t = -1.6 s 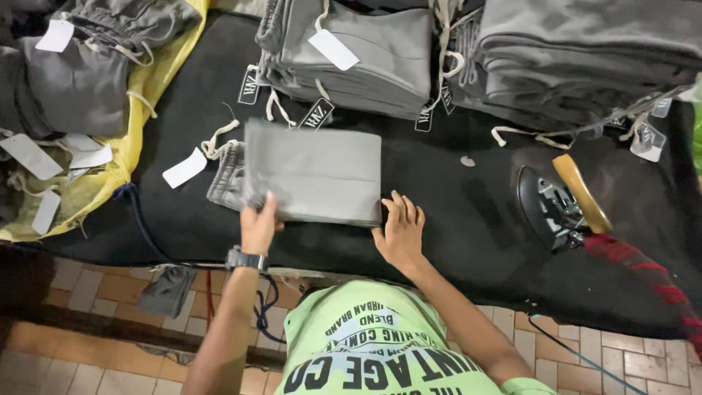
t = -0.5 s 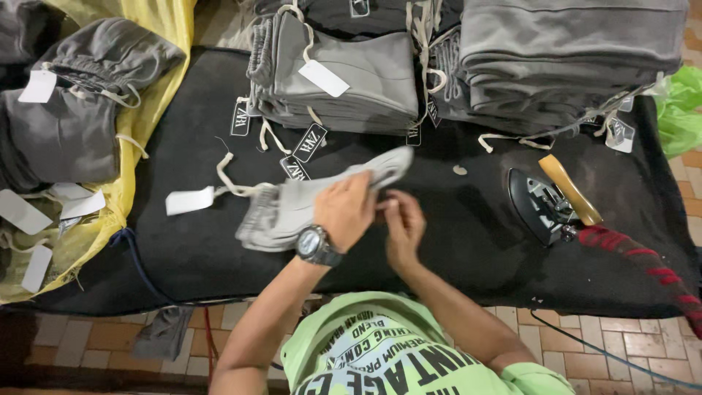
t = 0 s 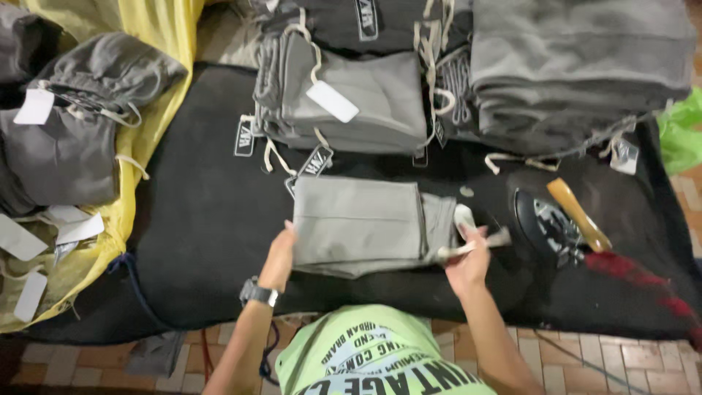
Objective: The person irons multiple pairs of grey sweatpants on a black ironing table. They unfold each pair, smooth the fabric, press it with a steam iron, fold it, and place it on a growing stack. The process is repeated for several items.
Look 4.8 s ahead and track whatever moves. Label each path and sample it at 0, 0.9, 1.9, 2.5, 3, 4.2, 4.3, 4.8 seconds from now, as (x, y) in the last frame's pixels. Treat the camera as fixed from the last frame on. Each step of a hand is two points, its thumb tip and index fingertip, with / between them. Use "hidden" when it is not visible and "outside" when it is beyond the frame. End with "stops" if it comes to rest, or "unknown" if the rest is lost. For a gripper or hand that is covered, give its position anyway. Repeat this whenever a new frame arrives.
grey sweatpants: (371, 226) (356, 94) (334, 88) stops
grey sweatpants: (60, 159) (60, 159) (168, 162) (400, 187) (426, 212) (342, 228) (333, 222) (310, 226)
left hand: (295, 217)/(311, 218) (260, 95)/(238, 84) (254, 154)/(230, 147) (347, 182)/(325, 176) (365, 196)/(357, 159) (243, 204)/(220, 189) (235, 218)/(208, 203) (225, 198)/(211, 192)
right hand: (472, 231)/(456, 222) (454, 151)/(452, 160) (420, 206)/(422, 211) (435, 211)/(438, 216) (475, 211)/(477, 215) (455, 231)/(468, 224) (452, 234)/(466, 223) (397, 257)/(417, 243)

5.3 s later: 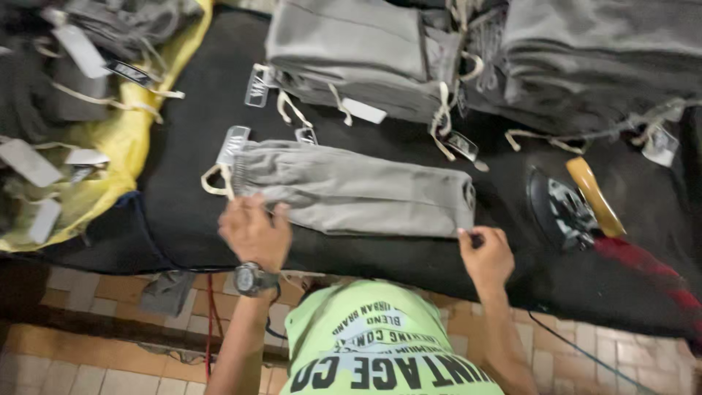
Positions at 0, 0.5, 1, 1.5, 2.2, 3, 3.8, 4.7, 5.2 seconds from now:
grey sweatpants: (351, 192) (352, 192) (364, 192) (362, 192) (373, 196) (371, 193) (362, 194) (365, 197) (385, 197)
steam iron with wooden handle: (568, 208) (568, 208) (568, 208) (568, 208) (572, 212) (488, 192) (380, 170) (501, 189) (566, 223)
left hand: (283, 212)/(263, 199) (325, 225)/(318, 223) (351, 239)/(350, 224) (381, 235)/(373, 221) (334, 168)/(322, 158) (319, 175)/(298, 165) (289, 175)/(267, 157) (265, 193)/(245, 178) (297, 171)/(299, 140)
right hand: (459, 231)/(472, 235) (456, 229)/(476, 229) (479, 213)/(485, 206) (476, 202)/(477, 188) (575, 206)/(597, 207) (497, 190)/(508, 185) (406, 167)/(408, 152) (495, 184)/(520, 181) (558, 212)/(584, 217)

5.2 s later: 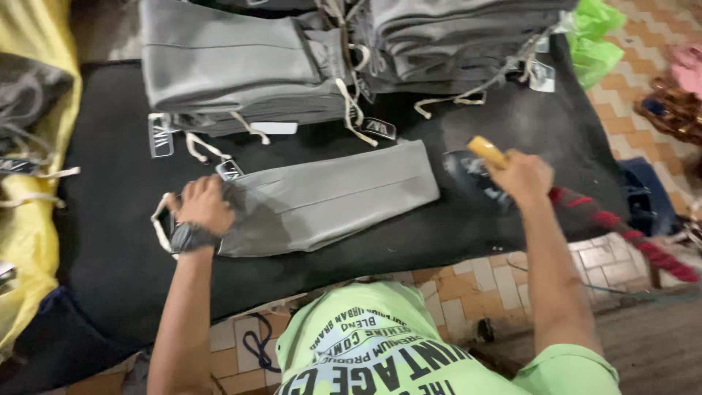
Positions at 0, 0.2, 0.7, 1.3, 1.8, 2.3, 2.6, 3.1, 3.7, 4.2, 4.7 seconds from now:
grey sweatpants: (324, 201) (321, 197) (298, 173) (306, 196) (309, 197) (306, 196) (304, 199) (312, 197) (300, 209) (297, 207) (295, 196)
steam iron with wooden handle: (485, 173) (512, 159) (512, 159) (512, 159) (512, 159) (512, 159) (512, 159) (483, 173) (315, 172) (301, 167) (389, 184)
left hand: (225, 205)/(216, 174) (228, 205)/(224, 194) (189, 234)/(193, 229) (316, 220)/(306, 199) (330, 212)/(320, 193) (361, 207)/(347, 182) (380, 220)/(371, 175) (287, 158)/(281, 161) (245, 177)/(232, 176) (190, 192)/(178, 201) (200, 248)/(181, 240)
right hand: (481, 162)/(505, 159) (447, 153)/(456, 133) (443, 175)/(424, 162) (413, 173)/(422, 170) (405, 160)/(409, 161) (407, 194)/(419, 147) (414, 189)/(427, 145) (495, 160)/(510, 153) (338, 161)/(332, 145) (323, 160)/(316, 148) (412, 185)/(406, 175)

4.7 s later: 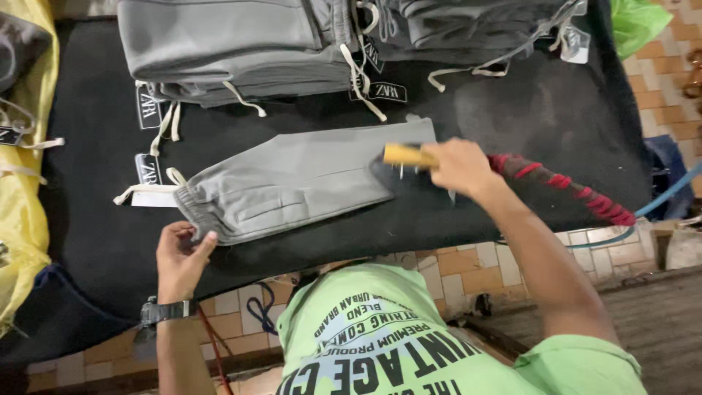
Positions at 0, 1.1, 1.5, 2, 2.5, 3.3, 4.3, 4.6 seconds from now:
grey sweatpants: (307, 179) (310, 168) (317, 178) (304, 178) (280, 191) (262, 183) (340, 160) outside
steam iron with wooden handle: (415, 173) (247, 225) (448, 147) (499, 139) stops
left hand: (212, 234)/(191, 225) (197, 248)/(189, 239) (75, 316)/(4, 351) (300, 214)/(279, 200) (286, 184)/(260, 159) (329, 224)/(314, 190) (252, 186)/(244, 170) (161, 26)/outside
right hand: (431, 168)/(424, 157) (259, 202)/(250, 193) (460, 143)/(472, 132) (424, 171)/(446, 165) (348, 214)/(360, 184) (343, 190)/(342, 167) (417, 133)/(425, 116) outside

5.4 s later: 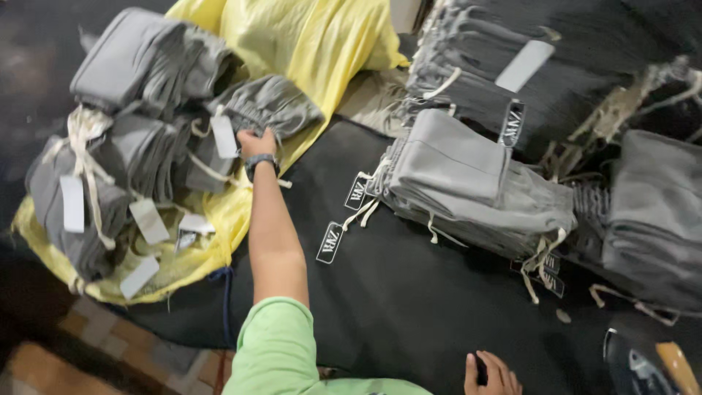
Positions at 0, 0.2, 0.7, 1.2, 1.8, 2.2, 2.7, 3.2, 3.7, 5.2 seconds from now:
grey sweatpants: (272, 106) (276, 107) (306, 135) (545, 294) (436, 313) (425, 301) (434, 297) (458, 319) (457, 319) (453, 316)
steam iron with wooden handle: (649, 368) (649, 368) (649, 368) (649, 368) (649, 368) (649, 368) (649, 368) (631, 394) (641, 387) (547, 360)
left hand: (267, 127)/(251, 129) (265, 119)/(253, 121) (391, 64)/(391, 61) (456, 196)/(446, 197) (408, 362)/(419, 341) (395, 325)/(387, 318) (399, 320)/(405, 303) (397, 307)/(391, 301) (388, 277)/(375, 246) (430, 353)/(428, 349)
right hand: (474, 350)/(483, 350) (468, 353)/(474, 354) (444, 352)/(458, 347) outside (521, 393)/outside (525, 353)/(542, 358) (549, 327)/(565, 344) outside outside (561, 359)/(563, 346)

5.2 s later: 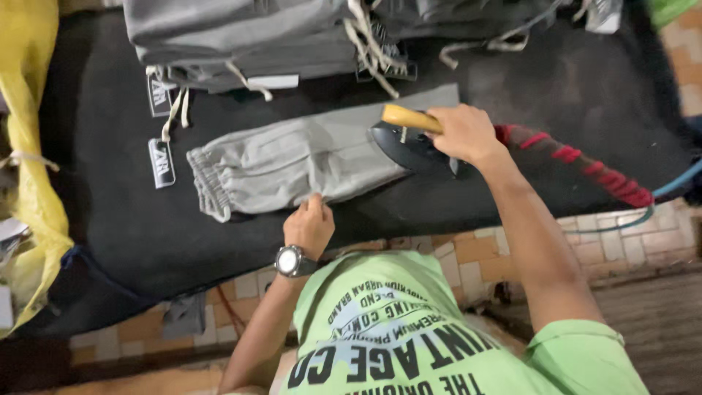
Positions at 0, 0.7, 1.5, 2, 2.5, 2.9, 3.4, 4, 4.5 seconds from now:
grey sweatpants: (324, 157) (324, 159) (322, 164) (321, 165) (341, 154) (323, 154) (333, 156) (292, 145) (314, 162)
steam iron with wooden handle: (415, 140) (367, 146) (362, 143) (309, 161) (232, 169) (338, 194) (517, 115) (533, 108) (533, 108)
left hand: (322, 202)/(320, 200) (238, 208)/(210, 202) (225, 150)/(207, 145) (213, 137)/(192, 141) (219, 188)/(205, 193) (203, 197)/(188, 196) (217, 166)/(211, 141) (143, 213)/(143, 180) (220, 223)/(187, 197)
right hand: (429, 130)/(428, 118) (389, 134)/(392, 116) (381, 132)/(386, 117) (342, 149)/(328, 135) (255, 156)/(245, 143) (359, 180)/(346, 169) (535, 109)/(548, 87) (449, 103)/(437, 99) (453, 164)/(452, 152)

